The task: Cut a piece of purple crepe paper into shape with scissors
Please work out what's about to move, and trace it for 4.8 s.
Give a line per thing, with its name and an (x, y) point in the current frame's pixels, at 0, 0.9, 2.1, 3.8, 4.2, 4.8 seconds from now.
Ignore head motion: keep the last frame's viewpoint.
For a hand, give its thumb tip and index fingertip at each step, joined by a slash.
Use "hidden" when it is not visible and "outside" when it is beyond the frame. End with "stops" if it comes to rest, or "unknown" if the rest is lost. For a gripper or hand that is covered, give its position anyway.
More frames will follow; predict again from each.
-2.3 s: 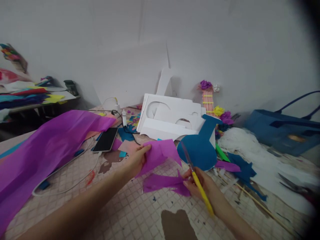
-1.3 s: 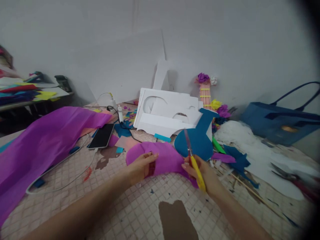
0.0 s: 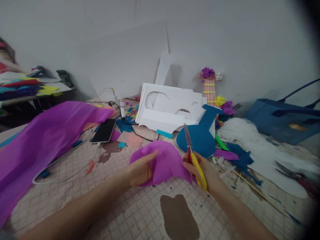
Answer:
small purple crepe paper piece: (162, 163) (162, 171) (161, 165) (157, 156) (158, 153) (161, 156)
yellow and red handled scissors: (194, 160) (190, 162) (190, 161) (188, 188) (187, 188) (183, 186)
left hand: (160, 152)/(166, 154) (155, 149)/(159, 150) (166, 177)/(170, 164) (152, 152)/(152, 142) (152, 152)/(151, 140) (156, 157)/(156, 142)
right hand: (181, 163)/(186, 160) (177, 165)/(182, 164) (178, 165)/(184, 162) (185, 196)/(186, 203) (183, 194)/(185, 199) (186, 176)/(189, 205)

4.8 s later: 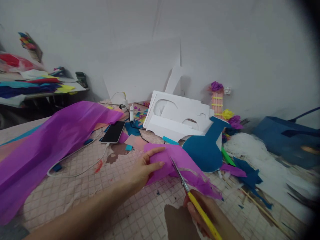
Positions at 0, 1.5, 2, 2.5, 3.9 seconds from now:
small purple crepe paper piece: (169, 163) (169, 169) stops
left hand: (165, 164)/(164, 149) (169, 170)/(165, 151) (166, 165)/(163, 148) (169, 167)/(163, 148) (168, 167)/(164, 149)

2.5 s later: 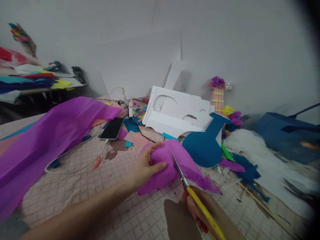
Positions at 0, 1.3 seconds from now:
right hand: (195, 183)/(193, 211) (185, 190)/(187, 209)

